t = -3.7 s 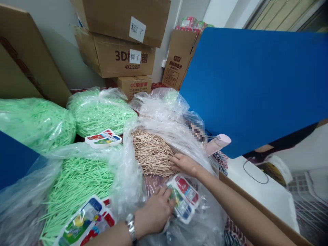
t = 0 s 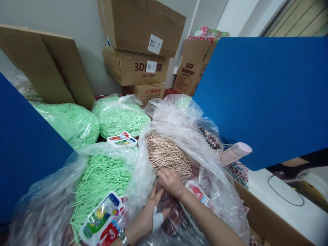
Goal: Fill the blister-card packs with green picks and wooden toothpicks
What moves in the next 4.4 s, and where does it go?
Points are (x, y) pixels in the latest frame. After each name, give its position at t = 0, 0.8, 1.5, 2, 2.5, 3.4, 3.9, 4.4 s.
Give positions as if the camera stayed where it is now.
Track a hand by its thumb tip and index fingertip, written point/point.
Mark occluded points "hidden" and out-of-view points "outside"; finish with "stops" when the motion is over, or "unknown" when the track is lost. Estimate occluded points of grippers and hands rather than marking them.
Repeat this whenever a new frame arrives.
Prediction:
red and green printed pack: (104, 220) (104, 220) (104, 220) (104, 220) (104, 220) (106, 230) (100, 220) (119, 220)
left hand: (167, 211)/(164, 189) (168, 212)/(164, 190) (167, 215)/(165, 191) (182, 245)/(184, 216) outside (87, 232)/(91, 233) (99, 228)/(93, 195) (123, 225)/(125, 211)
right hand: (161, 175)/(159, 175) (166, 167)/(165, 167) (155, 166)/(153, 154) (154, 168)/(147, 157) (155, 188)/(145, 187) (126, 214)/(115, 201) (104, 210)/(111, 215) (120, 200)/(122, 205)

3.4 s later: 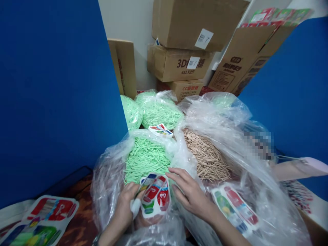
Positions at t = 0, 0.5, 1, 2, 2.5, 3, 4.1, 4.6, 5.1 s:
red and green printed pack: (153, 194) (152, 184) (168, 188) (164, 181) (170, 186) (170, 187) (209, 155) (190, 167) (195, 171)
bunch of wooden toothpicks: hidden hidden hidden hidden hidden hidden hidden (212, 164) (236, 152)
left hand: (143, 190)/(144, 192) (152, 189)/(144, 166) (174, 193)/(171, 184) (176, 190)/(170, 187) (183, 196)/(177, 192) (182, 195)/(177, 194) (219, 156)/(215, 155) (202, 170)/(198, 166) (204, 175)/(198, 172)
right hand: (174, 186)/(165, 174) (162, 176)/(165, 182) (175, 172)/(174, 177) (206, 171)/(199, 164) (209, 173)/(204, 169) (209, 171)/(207, 171) (208, 164)/(206, 168) (207, 157)/(210, 162) (238, 142)/(230, 144)

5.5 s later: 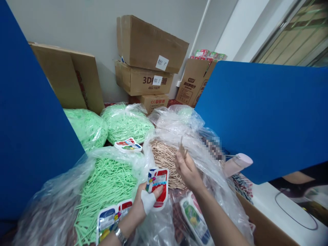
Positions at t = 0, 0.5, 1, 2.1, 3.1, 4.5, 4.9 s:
red and green printed pack: (158, 187) (161, 188) (160, 192) (158, 190) (164, 190) (169, 193) (170, 192)
bunch of wooden toothpicks: (182, 152) (174, 172) (173, 176) (188, 171) (190, 165) (186, 175) (188, 175)
left hand: (165, 188)/(163, 184) (165, 187)/(165, 179) (163, 187)/(162, 191) (164, 192)/(159, 193) (166, 194)/(160, 202) (165, 197)/(166, 202) (165, 196)/(166, 201)
right hand: (180, 153)/(179, 156) (167, 171)/(173, 179) (168, 174)/(171, 182) (183, 162)/(182, 164) (187, 156)/(186, 154) (182, 171)/(179, 171) (184, 173)/(178, 172)

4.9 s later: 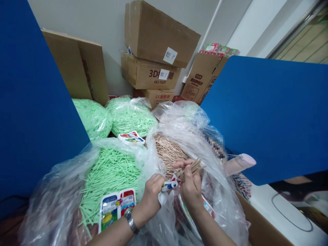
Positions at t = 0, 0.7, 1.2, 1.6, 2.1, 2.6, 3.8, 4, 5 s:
red and green printed pack: (171, 184) (171, 184) (173, 188) (169, 181) (164, 179) (154, 190) (109, 208) (115, 204) (151, 191)
bunch of wooden toothpicks: (191, 169) (192, 176) (190, 173) (181, 173) (170, 176) hidden hidden hidden hidden
left hand: (166, 188)/(167, 192) (171, 187)/(167, 193) (168, 191)/(169, 197) (173, 185)/(168, 192) (165, 173)/(165, 174) (154, 191)/(152, 192) (104, 221)/(93, 232) (111, 217)/(97, 228) (150, 200)/(152, 200)
right hand: (187, 167)/(181, 166) (189, 171)/(181, 170) (188, 168)/(178, 168) (185, 174)/(186, 156) (176, 171)/(174, 158) (172, 182)/(168, 168) (153, 181)/(162, 165) (159, 179)/(162, 164) (160, 191)/(156, 193)

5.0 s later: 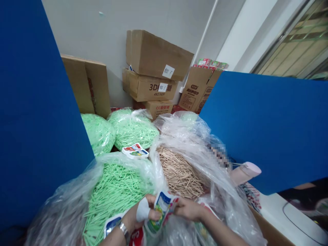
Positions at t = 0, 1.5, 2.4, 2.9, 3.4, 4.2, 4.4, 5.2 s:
red and green printed pack: (162, 210) (171, 206) (169, 213) (170, 215) (145, 201) (108, 193) (108, 193) (99, 185)
stack of printed packs: (135, 151) (133, 143) (142, 155) (149, 159) stops
left hand: (163, 222)/(165, 221) (165, 212)/(168, 208) (165, 234)/(159, 229) (165, 241)/(158, 228) (138, 211)/(131, 215) (107, 206)/(94, 220) (106, 206)/(94, 219) (97, 200)/(93, 207)
right hand: (170, 209)/(166, 211) (139, 148)/(136, 145) (151, 161)/(148, 158) (151, 173)/(145, 166) (166, 193)/(147, 193) (138, 218)/(137, 210) (133, 223)/(133, 226) (109, 207)/(111, 204)

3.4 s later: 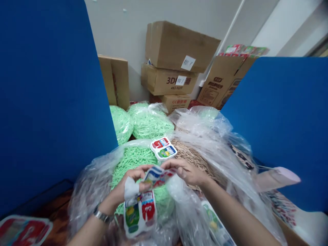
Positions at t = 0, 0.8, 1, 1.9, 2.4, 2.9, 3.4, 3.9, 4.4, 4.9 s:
red and green printed pack: (158, 177) (128, 167) (128, 167) (121, 160) (113, 155) (131, 162) (134, 160) (133, 159) (136, 160) (130, 165)
bunch of green picks: hidden hidden hidden hidden (140, 162) (149, 141) (143, 149) (136, 158) (133, 164) (123, 165)
left hand: (151, 184)/(146, 186) (127, 177)/(118, 184) (127, 176)/(118, 183) (120, 170)/(117, 175) (115, 163)/(110, 172) (129, 171)/(124, 179) (133, 170)/(129, 178) (129, 170)/(129, 175) (130, 170)/(128, 175) (128, 165)/(127, 160)
right hand: (177, 171)/(160, 171) (151, 194)/(150, 188) (147, 195)/(147, 198) (128, 181)/(129, 179) (138, 164)/(137, 167) (148, 144)/(140, 144) (142, 149)/(136, 148) (140, 152)/(137, 144) (144, 148)/(143, 139) (140, 152)/(140, 155)

